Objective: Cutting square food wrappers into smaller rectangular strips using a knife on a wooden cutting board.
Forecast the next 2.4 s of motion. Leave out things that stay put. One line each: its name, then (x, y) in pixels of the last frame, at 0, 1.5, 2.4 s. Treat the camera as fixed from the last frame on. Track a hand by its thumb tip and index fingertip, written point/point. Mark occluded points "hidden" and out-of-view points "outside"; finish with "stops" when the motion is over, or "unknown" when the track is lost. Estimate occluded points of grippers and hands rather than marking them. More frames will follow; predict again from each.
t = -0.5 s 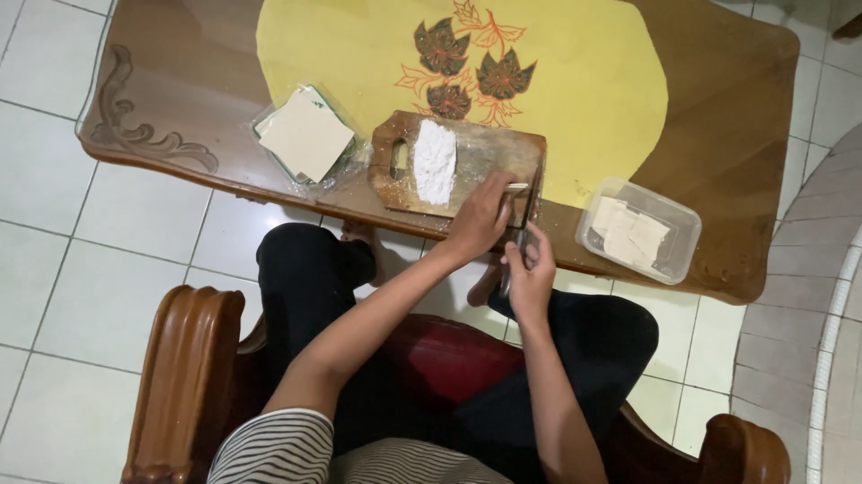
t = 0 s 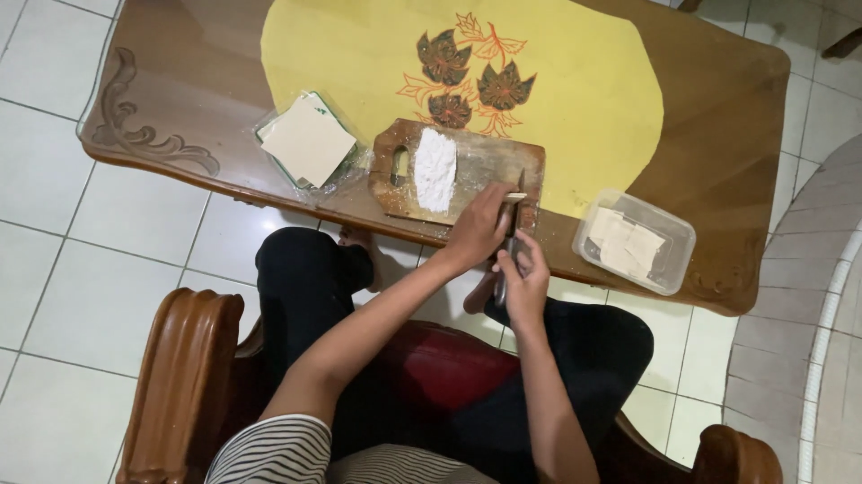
kitchen knife with dark handle: (512, 235) (516, 231) (573, 225)
right hand: (500, 252)/(513, 230) (504, 250)/(520, 227) (549, 250)/(574, 228)

